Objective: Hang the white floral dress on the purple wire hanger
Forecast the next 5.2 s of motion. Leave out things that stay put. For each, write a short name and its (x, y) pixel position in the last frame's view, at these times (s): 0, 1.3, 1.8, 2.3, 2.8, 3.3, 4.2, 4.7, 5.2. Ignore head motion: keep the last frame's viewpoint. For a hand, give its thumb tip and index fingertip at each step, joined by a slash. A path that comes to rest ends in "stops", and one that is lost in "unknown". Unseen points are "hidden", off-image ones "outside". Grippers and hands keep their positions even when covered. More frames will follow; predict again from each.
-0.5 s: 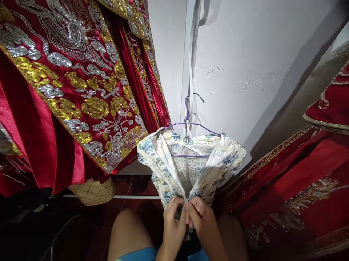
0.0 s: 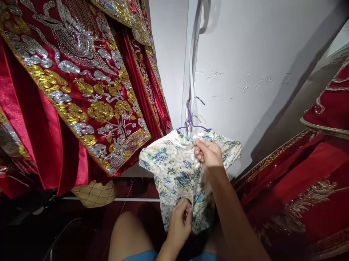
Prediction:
white floral dress: (184, 174) (185, 169) (196, 182) (193, 225) (192, 199) (171, 187) (190, 181) (203, 159) (192, 166)
purple wire hanger: (190, 125) (190, 125) (190, 125) (190, 125) (190, 125) (190, 125) (196, 133) (191, 121) (184, 122)
right hand: (194, 139)/(194, 147) (188, 180)/(195, 187) (196, 201)/(200, 207) (193, 206)/(189, 201) (214, 170)/(217, 169) (193, 151)/(195, 156) (227, 153)/(238, 133) (253, 132)/(239, 149) (234, 151)/(227, 158)

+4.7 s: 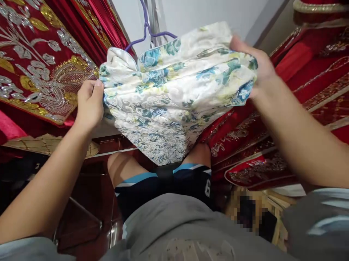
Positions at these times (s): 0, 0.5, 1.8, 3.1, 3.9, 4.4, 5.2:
white floral dress: (172, 94) (163, 105) (156, 112) (146, 117) (148, 115) (149, 117) (159, 113)
purple wire hanger: (150, 38) (144, 44) (92, 52) (157, 58) stops
right hand: (227, 43)/(209, 74) (204, 80)/(199, 91) (193, 75)/(176, 87) (166, 132)/(169, 131) (170, 131)/(172, 137) (168, 133)/(171, 142) (157, 93)/(159, 102)

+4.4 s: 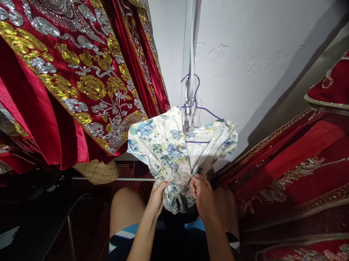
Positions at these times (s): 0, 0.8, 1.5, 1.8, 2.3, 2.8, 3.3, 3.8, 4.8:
white floral dress: (176, 156) (186, 155) (189, 153) (187, 149) (184, 150) (189, 158) (189, 177) (196, 191) (185, 166)
purple wire hanger: (195, 118) (195, 118) (195, 118) (195, 118) (195, 118) (195, 118) (195, 118) (195, 118) (207, 118)
right hand: (192, 176)/(194, 187) (188, 139)/(188, 146) (195, 124)/(195, 130) (192, 136)/(194, 142) (193, 157)/(198, 164) (182, 167)/(185, 174) (189, 181)/(191, 175) (195, 181)/(199, 180) (212, 140)/(219, 146)

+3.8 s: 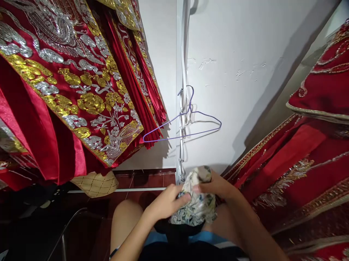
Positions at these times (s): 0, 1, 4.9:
white floral dress: (195, 199) (183, 174) (173, 167)
purple wire hanger: (187, 123) (202, 126) (183, 126)
left hand: (192, 195)/(193, 199) (147, 154)/(149, 146) (172, 192)/(171, 177)
right hand: (193, 189)/(198, 188) (208, 147)/(215, 152) (188, 178)/(188, 185)

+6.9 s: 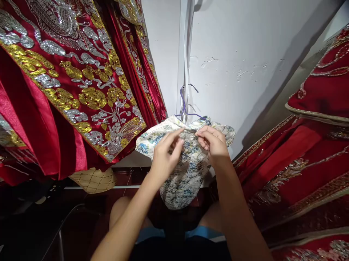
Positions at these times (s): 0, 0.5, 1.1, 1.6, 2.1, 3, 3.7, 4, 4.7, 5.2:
white floral dress: (185, 159) (175, 153) (183, 162) (196, 174) (194, 203) (169, 173) (180, 176) (179, 171) (192, 161) (185, 163)
purple wire hanger: (185, 114) (185, 114) (185, 114) (185, 114) (185, 114) (185, 114) (195, 126) (189, 123) (183, 116) (181, 116)
left hand: (185, 143)/(187, 133) (151, 113)/(153, 117) (143, 159)/(143, 152) (186, 175)/(188, 180) (183, 199)/(178, 206) (143, 159)/(148, 161) (165, 136)/(165, 136) (159, 131)/(163, 126) (143, 124)/(145, 129) (144, 132)/(145, 135)
right hand: (198, 132)/(198, 135) (183, 149)/(186, 154) (184, 174)/(187, 180) (201, 174)/(196, 180) (198, 199)/(195, 194) (190, 139)/(193, 146) (195, 145)/(204, 154) (205, 152)/(211, 132) (220, 126)/(213, 137) (240, 127)/(230, 130)

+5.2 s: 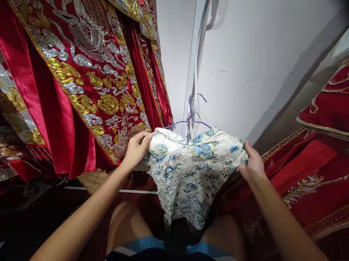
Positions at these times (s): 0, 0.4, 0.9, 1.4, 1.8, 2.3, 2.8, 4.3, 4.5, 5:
white floral dress: (191, 170) (187, 181) (137, 210) (193, 166) (186, 170) (183, 169) (178, 169) (191, 165) (191, 164) (188, 162)
purple wire hanger: (190, 123) (156, 143) (145, 178) (212, 123) (190, 129) (199, 122) stops
left hand: (152, 136)/(152, 140) (159, 144)/(160, 146) (181, 159)/(176, 165) (155, 161)/(163, 161) (169, 185)/(167, 179) (181, 193)/(177, 184) (167, 189)/(156, 182) (196, 140)/(197, 141) (194, 143)/(195, 146) (186, 135)/(186, 136)
right hand: (248, 138)/(237, 139) (226, 182)/(202, 168) (200, 172)/(197, 177) (254, 147)/(245, 150) (247, 157)/(241, 156) (185, 190)/(190, 203) (193, 191)/(196, 208) (201, 142)/(197, 150) (197, 146)/(195, 154) (190, 149)/(190, 156)

